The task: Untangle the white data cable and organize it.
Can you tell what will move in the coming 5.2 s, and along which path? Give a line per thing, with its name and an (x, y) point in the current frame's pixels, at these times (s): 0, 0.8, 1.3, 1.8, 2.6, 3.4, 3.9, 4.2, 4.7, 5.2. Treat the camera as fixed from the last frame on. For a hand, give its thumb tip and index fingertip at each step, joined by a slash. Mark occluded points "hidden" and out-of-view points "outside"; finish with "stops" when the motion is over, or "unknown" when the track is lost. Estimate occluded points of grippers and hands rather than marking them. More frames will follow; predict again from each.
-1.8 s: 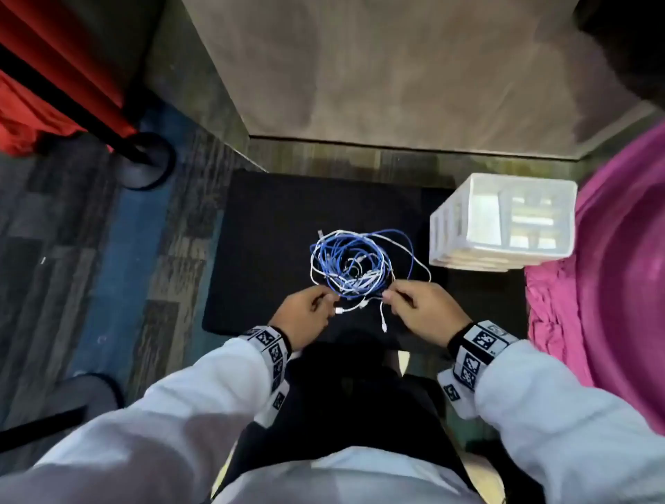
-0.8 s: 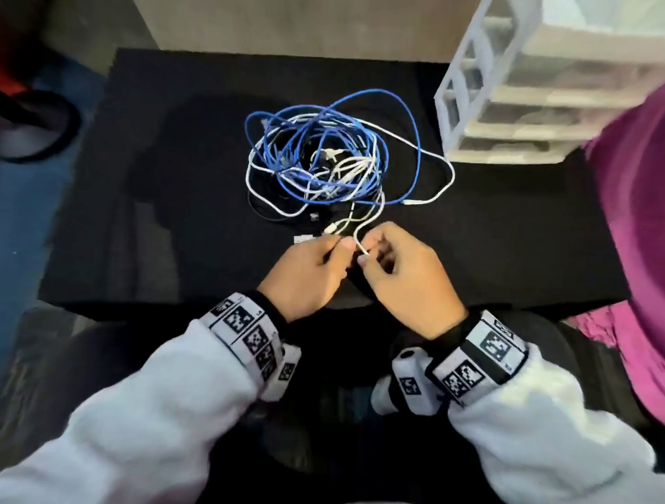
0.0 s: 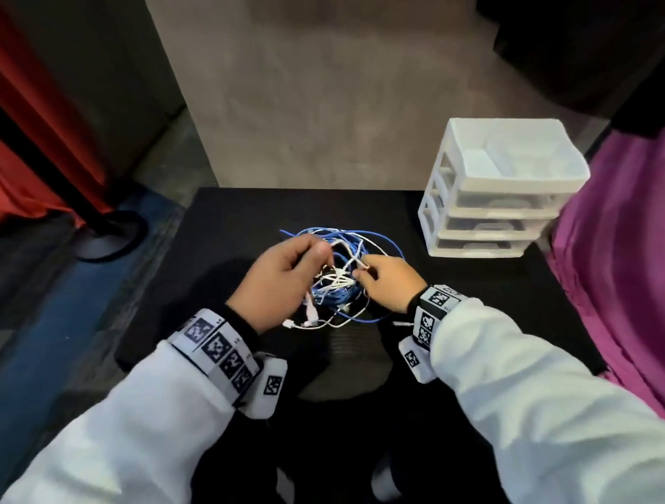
thin white data cable: (330, 274) (335, 177) (341, 178) (310, 244) (298, 136) (226, 280) (226, 306) (277, 312) stops
white USB cable: (327, 324) (327, 324) (327, 324) (327, 324) (327, 324) (327, 324) (327, 324) (307, 330) (331, 308) (307, 199)
coiled blue network cable: (341, 270) (368, 262) (367, 271) (376, 269) (380, 274) (384, 267) (384, 267) (384, 267) (384, 267) (385, 250)
left hand: (326, 244)/(330, 265) (326, 220)/(316, 199) (321, 161)/(313, 179) (251, 215)/(244, 211) (257, 120)/(273, 150) (163, 250)/(172, 243) (215, 276)/(210, 269) (256, 270)/(265, 266) (333, 310)/(324, 321) (222, 177)/(236, 194)
right hand: (354, 271)/(363, 281) (360, 189)/(368, 205) (367, 212)/(376, 223) (382, 204)/(383, 221) (393, 227)/(398, 238) (310, 263)/(317, 222) (340, 350)/(338, 335) (330, 324)/(327, 322) (338, 303)/(341, 306) (394, 238)/(399, 250)

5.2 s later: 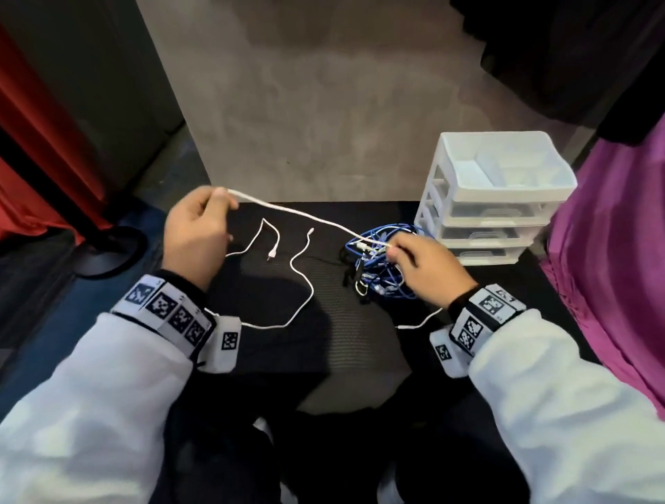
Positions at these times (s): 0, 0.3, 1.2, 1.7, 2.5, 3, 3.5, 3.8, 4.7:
white USB cable: (306, 215) (344, 237) (313, 175) (372, 231) (314, 155) (345, 148) (357, 171) (339, 85) (287, 250)
coiled blue network cable: (382, 260) (386, 263) (380, 258) (382, 278) (386, 257) (382, 266) (373, 280) (381, 280) (383, 283)
left hand: (224, 195)/(238, 211) (284, 221)/(291, 232) (245, 171)/(260, 176) (377, 239)/(385, 226) (259, 126)/(282, 146) (365, 206)/(357, 166) (380, 211)/(380, 212) (365, 80)/(369, 87) (299, 293)/(296, 277)
right hand: (390, 248)/(396, 260) (392, 217)/(387, 226) (397, 219)/(394, 237) (378, 233)/(376, 247) (388, 213)/(390, 228) (376, 203)/(380, 219) (377, 227)/(379, 235) (393, 238)/(392, 245) (392, 257)/(395, 240)

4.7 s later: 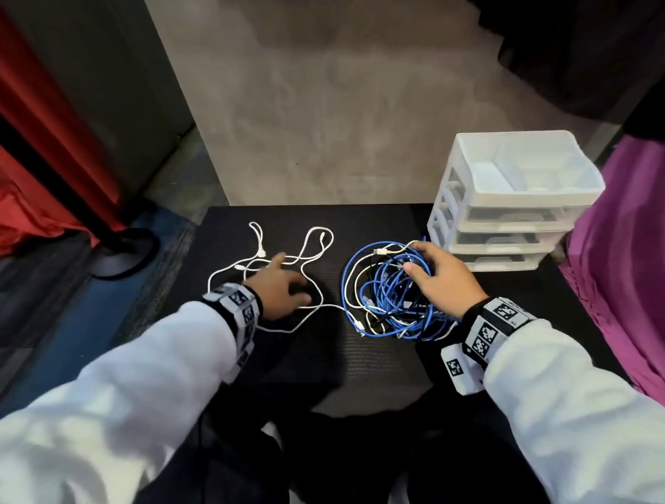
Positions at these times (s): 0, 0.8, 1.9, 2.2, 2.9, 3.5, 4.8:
white USB cable: (296, 260) (249, 230) (265, 243) stops
off-white USB cable: (382, 251) (382, 251) (393, 253) (400, 236) (369, 202) (361, 258) (349, 270)
coiled blue network cable: (395, 291) (396, 293) (402, 301) (401, 295) (400, 255) (417, 268) (410, 282)
left hand: (308, 300)/(305, 283) (239, 227)/(237, 232) (392, 264)/(394, 248) (391, 244)/(394, 246) (347, 200)/(346, 213) (298, 275)/(297, 289) (330, 222)/(343, 249)
right hand: (405, 264)/(408, 246) (409, 267)/(411, 251) (403, 270)/(400, 251) (386, 282)/(423, 232) (404, 260)/(427, 229) (426, 238)/(420, 243) (384, 230)/(375, 234)

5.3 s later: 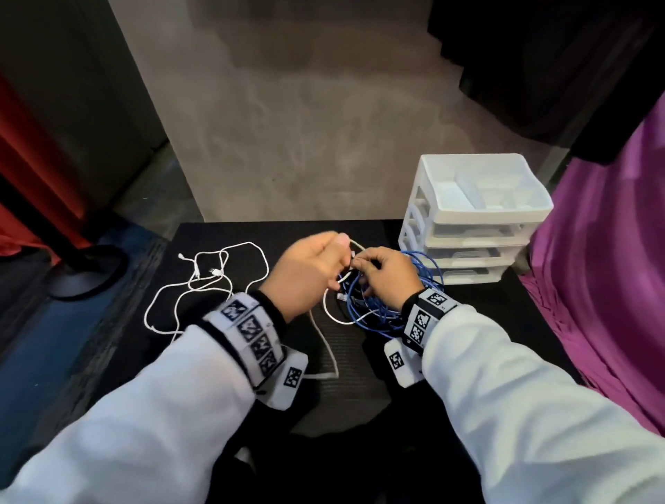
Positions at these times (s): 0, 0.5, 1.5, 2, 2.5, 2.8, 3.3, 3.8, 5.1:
off-white USB cable: (348, 249) (329, 220) (374, 165) (354, 167) (327, 178) (332, 206) (195, 98) (202, 290) (165, 310)
thick white data cable: (332, 312) (332, 312) (332, 312) (332, 312) (332, 312) (332, 312) (333, 291) (333, 294) (399, 170)
coiled blue network cable: (384, 299) (376, 287) (381, 273) (381, 273) (381, 273) (381, 273) (374, 308) (376, 312) (381, 318)
left hand: (342, 238)/(345, 264) (291, 250)/(295, 280) (326, 274)/(330, 292) (314, 280)/(324, 292) (322, 271)/(319, 267) (337, 232)/(342, 246) (214, 91)/(251, 122) (246, 314)/(257, 284) (344, 314)/(340, 310)
right hand: (357, 260)/(354, 268) (373, 237)/(369, 242) (391, 153)/(389, 163) (381, 164)/(381, 174) (349, 212)/(353, 224) (341, 245)/(333, 214) (336, 299)/(338, 296) (335, 303)/(339, 302) (410, 155)/(410, 152)

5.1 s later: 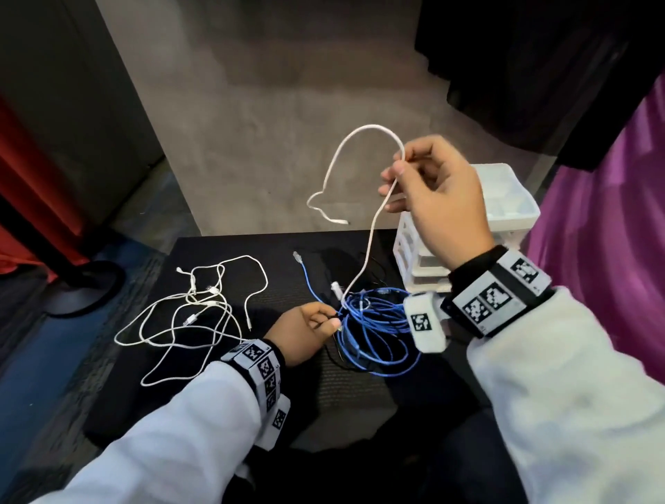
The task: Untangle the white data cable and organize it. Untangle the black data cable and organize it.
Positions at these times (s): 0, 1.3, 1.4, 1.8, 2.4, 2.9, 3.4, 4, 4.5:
thick white data cable: (384, 187) (355, 248) (349, 249) (296, 230) (338, 285) (257, 244) (303, 266) (207, 305) (230, 307)
black data cable: (359, 270) (359, 270) (359, 270) (359, 270) (359, 270) (359, 270) (359, 270) (359, 270) (385, 280)
left hand: (341, 324)/(336, 321) (339, 244)/(346, 254) (347, 245)/(350, 258) (174, 199)/(195, 221) (329, 271)/(310, 294) (143, 211)/(167, 246) (262, 263)/(280, 285) (178, 287)/(189, 297) (228, 288)/(216, 289)
right hand: (398, 170)/(398, 167) (358, 256)/(354, 212) (344, 260)/(333, 246) (411, 262)/(413, 279) (348, 294)/(359, 314) (369, 269)/(371, 285) (338, 239)/(338, 256) (320, 294)/(316, 259) (427, 290)/(421, 296)

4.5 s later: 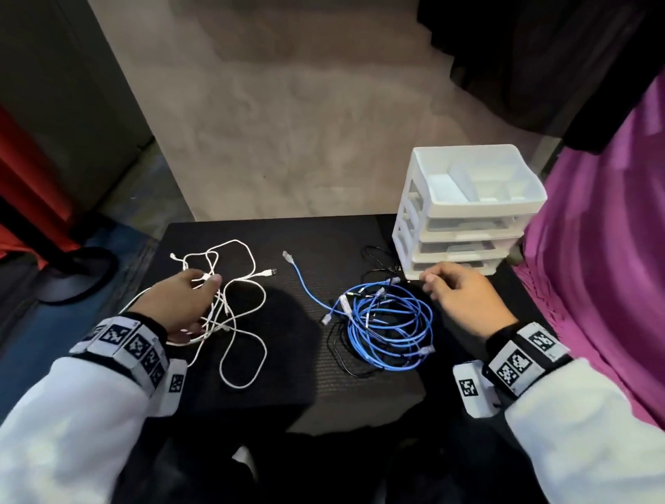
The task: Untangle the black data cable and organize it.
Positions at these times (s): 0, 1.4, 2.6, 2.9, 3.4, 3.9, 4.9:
thick white data cable: (223, 296) (187, 309) stops
coiled blue network cable: (387, 324) (387, 324) (282, 350) (281, 351) (278, 348) (290, 342) (297, 314)
black data cable: (387, 268) (381, 223) (416, 268) (410, 282) (436, 267) stops
black data cable: (343, 355) (343, 355) (343, 355) (343, 355) (300, 294) (302, 252) (325, 316)
left hand: (221, 276)/(209, 277) (291, 243)/(258, 216) (274, 303)/(277, 302) (242, 314)/(248, 313) (278, 318)/(285, 318) (296, 323)/(298, 313) (339, 319)/(350, 311)
right hand: (429, 277)/(422, 284) (408, 206)/(406, 219) (426, 241)/(426, 249) (395, 304)/(394, 291) (317, 307)/(311, 299) (336, 246)/(336, 247) (358, 263)/(356, 246)

